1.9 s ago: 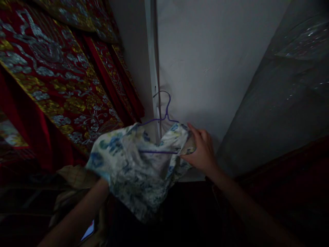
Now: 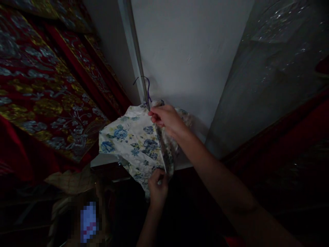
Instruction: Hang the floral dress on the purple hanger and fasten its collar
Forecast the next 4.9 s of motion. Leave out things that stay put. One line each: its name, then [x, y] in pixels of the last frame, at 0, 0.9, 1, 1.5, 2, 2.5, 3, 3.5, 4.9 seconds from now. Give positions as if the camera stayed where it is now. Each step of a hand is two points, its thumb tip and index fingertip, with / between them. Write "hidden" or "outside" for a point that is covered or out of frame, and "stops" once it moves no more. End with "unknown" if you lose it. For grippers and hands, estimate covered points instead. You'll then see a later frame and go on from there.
white floral dress: [145, 144] [149, 149] [150, 149] [151, 149] [151, 150] [150, 149] [151, 149] [151, 150] [150, 146]
left hand: [167, 175]/[167, 180] [155, 119]/[155, 118] [157, 119]/[160, 117] [155, 120]/[156, 122] [144, 116]/[144, 116] [144, 123]/[155, 123] [147, 127]/[155, 122] [143, 128]/[144, 119] [150, 121]/[147, 113]
right hand: [150, 109]/[151, 115] [153, 127]/[156, 136] [154, 128]/[156, 136] [151, 127]/[155, 137] [147, 128]/[151, 138] [148, 128]/[152, 138] [150, 129]/[154, 140] [152, 129]/[154, 138] [153, 112]/[155, 122]

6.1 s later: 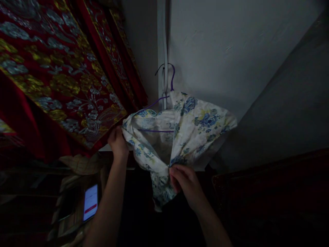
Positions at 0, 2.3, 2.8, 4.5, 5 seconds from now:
white floral dress: [172, 141] [174, 189] [178, 182] [178, 148] [175, 146]
left hand: [120, 126]/[122, 130] [178, 164]/[178, 165] [161, 179]/[156, 191] [138, 107]/[138, 111] [144, 105]/[144, 102]

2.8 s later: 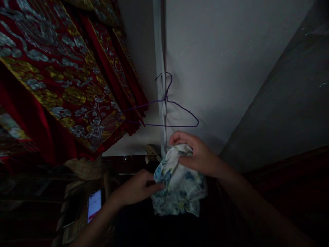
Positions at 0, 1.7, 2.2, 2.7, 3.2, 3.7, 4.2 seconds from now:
white floral dress: [178, 182] [178, 150] [174, 147] [168, 189] [157, 178] [164, 141] [174, 144]
purple wire hanger: [163, 110] [163, 110] [165, 107] [152, 141] [138, 149] [162, 99] [163, 100]
left hand: [162, 179]/[157, 192] [139, 112]/[139, 115] [144, 110]/[145, 107] [163, 133]/[171, 130] [136, 135]/[135, 133] [161, 152]/[161, 138] [161, 173]/[151, 162]

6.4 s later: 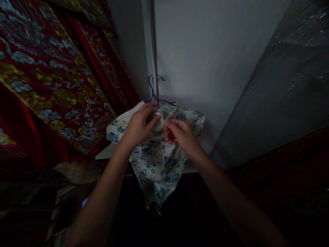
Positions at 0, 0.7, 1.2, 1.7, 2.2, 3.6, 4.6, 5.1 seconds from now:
left hand: [159, 115]/[160, 111] [161, 118]/[154, 104] [163, 135]/[165, 134] [159, 123]/[156, 118] [159, 116]/[161, 115] [159, 120]/[160, 123] [158, 120]/[162, 122] [157, 121]/[159, 124]
right hand: [164, 120]/[165, 130] [164, 117]/[166, 126] [161, 119]/[163, 127] [161, 114]/[163, 122] [161, 115]/[163, 124] [162, 120]/[164, 129] [162, 123]/[164, 132] [161, 123]/[164, 135]

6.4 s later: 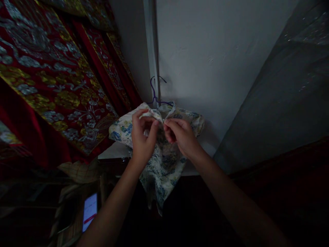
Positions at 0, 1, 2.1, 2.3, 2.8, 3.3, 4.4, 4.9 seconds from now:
white floral dress: [159, 150] [158, 140] [158, 142] [159, 142] [158, 141] [158, 141] [156, 141] [152, 143]
left hand: [159, 121]/[154, 112] [162, 124]/[163, 122] [162, 124]/[165, 125] [161, 123]/[165, 123] [162, 124]/[163, 124] [161, 122]/[163, 125] [145, 121]/[147, 123] [141, 124]/[144, 125]
right hand: [164, 120]/[165, 130] [166, 122]/[168, 134] [167, 122]/[170, 132] [167, 121]/[170, 132] [165, 120]/[167, 130] [166, 123]/[168, 132] [165, 132]/[168, 143] [160, 142]/[163, 151]

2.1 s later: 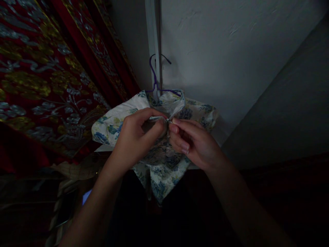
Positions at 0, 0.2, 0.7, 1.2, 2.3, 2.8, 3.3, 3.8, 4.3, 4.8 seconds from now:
white floral dress: [158, 145] [159, 146] [158, 145] [158, 145] [155, 144] [150, 146] [150, 148] [149, 151] [147, 147] [152, 143]
left hand: [163, 121]/[168, 122] [163, 119]/[167, 119] [164, 121]/[165, 121] [162, 118]/[165, 122] [141, 117]/[143, 119] [135, 121]/[139, 122] [136, 123]/[139, 122] [139, 130]/[136, 127] [91, 118]/[89, 117] [106, 137]/[108, 133]
right hand: [171, 119]/[175, 133] [171, 117]/[174, 132] [169, 116]/[171, 130] [169, 119]/[171, 133] [168, 132]/[172, 149] [160, 143]/[164, 155] [166, 147]/[169, 162] [168, 149]/[171, 162] [154, 168]/[163, 179] [145, 164]/[149, 176]

